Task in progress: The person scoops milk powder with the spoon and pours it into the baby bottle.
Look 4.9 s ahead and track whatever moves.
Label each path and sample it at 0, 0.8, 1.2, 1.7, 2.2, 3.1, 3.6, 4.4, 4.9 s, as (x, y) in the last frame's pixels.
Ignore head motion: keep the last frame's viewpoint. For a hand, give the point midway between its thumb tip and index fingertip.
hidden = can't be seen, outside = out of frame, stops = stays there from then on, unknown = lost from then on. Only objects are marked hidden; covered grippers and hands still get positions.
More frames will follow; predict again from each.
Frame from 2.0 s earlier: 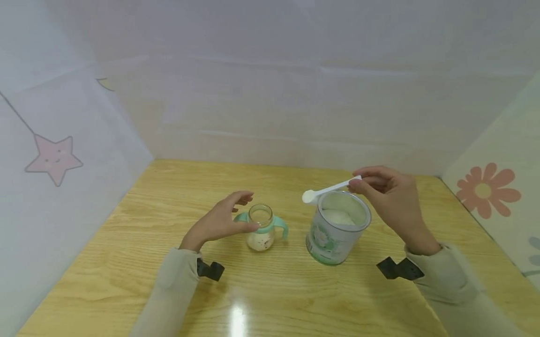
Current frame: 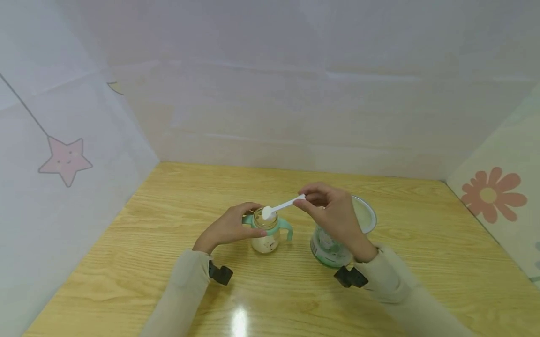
white plastic measuring spoon: (282, 206) (277, 212) (275, 215) (272, 219) (272, 220) (272, 215) (289, 206) (339, 196) (360, 198)
left hand: (272, 221) (271, 220) (271, 220) (271, 221) (272, 220) (272, 218) (277, 208) (307, 201) (329, 208)
right hand: (303, 200) (293, 209) (289, 216) (287, 224) (286, 228) (290, 222) (309, 211) (362, 195) (381, 194)

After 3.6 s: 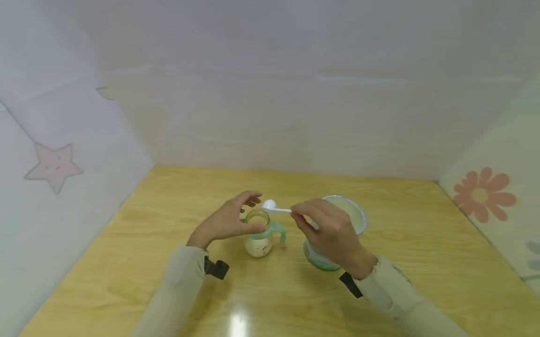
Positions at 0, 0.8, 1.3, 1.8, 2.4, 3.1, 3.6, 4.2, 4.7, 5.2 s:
white plastic measuring spoon: (279, 210) (328, 199) (349, 200) (349, 206) (342, 213) (340, 220) (342, 218) (346, 216) (351, 212) (355, 210)
left hand: (269, 211) (299, 204) (321, 211) (330, 215) (336, 222) stops
right hand: (298, 215) (350, 198) (369, 197) (361, 204) (352, 212) (345, 212) (347, 210) (351, 207) (358, 191) (371, 185)

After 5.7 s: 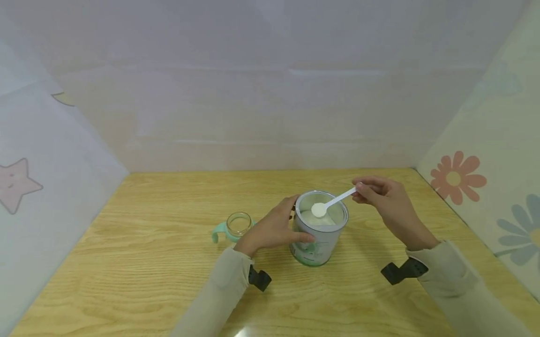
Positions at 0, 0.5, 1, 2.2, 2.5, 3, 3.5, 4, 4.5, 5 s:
white plastic measuring spoon: (333, 201) (332, 201) (330, 202) (302, 194) (291, 196) (275, 197) (264, 201) (257, 204) (244, 210) (239, 216)
baby bottle with mint green handles: (240, 234) (240, 234) (240, 234) (240, 234) (240, 234) (240, 237) (240, 237) (232, 239) (222, 241) (222, 239)
left hand: (319, 218) (308, 208) (288, 199) (250, 213) (249, 218) (250, 223) (251, 227) (244, 229) (233, 230) (233, 228)
right hand: (361, 185) (363, 195) (363, 200) (336, 196) (324, 196) (305, 198) (293, 204) (287, 207) (270, 213) (262, 220)

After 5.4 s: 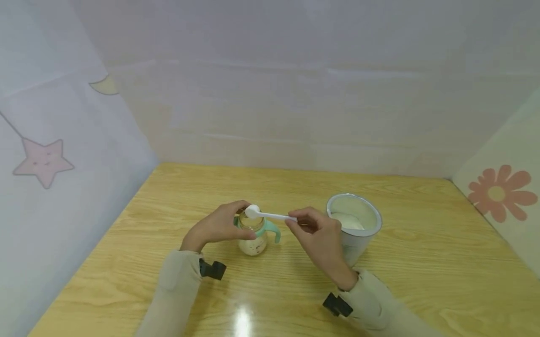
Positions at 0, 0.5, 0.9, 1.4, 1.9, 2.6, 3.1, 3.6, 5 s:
white plastic measuring spoon: (269, 215) (264, 222) (263, 221) (263, 221) (278, 211) (312, 205) (340, 201) (354, 203) (355, 219)
left hand: (263, 223) (261, 225) (261, 225) (263, 225) (268, 216) (283, 209) (298, 207) (314, 210) (341, 222)
right hand: (293, 221) (287, 233) (286, 236) (287, 236) (303, 226) (337, 217) (367, 210) (381, 207) (378, 224)

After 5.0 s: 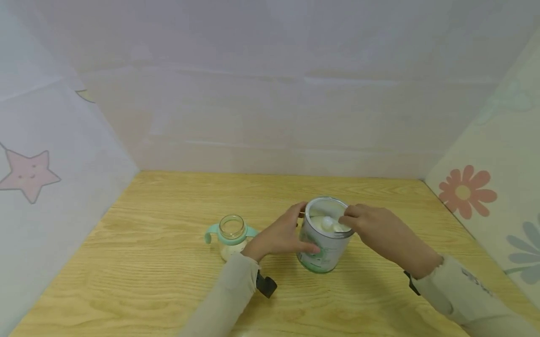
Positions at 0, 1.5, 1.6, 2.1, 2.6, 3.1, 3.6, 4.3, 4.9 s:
white plastic measuring spoon: (335, 223) (339, 219) (339, 219) (340, 219) (340, 217) (342, 213) (344, 210) (344, 209) (337, 206)
left hand: (322, 226) (323, 225) (323, 225) (323, 225) (323, 225) (323, 226) (323, 226) (315, 219) (293, 205)
right hand: (357, 227) (343, 214) (346, 212) (353, 209) (352, 202) (356, 193) (365, 193) (372, 206) (368, 206)

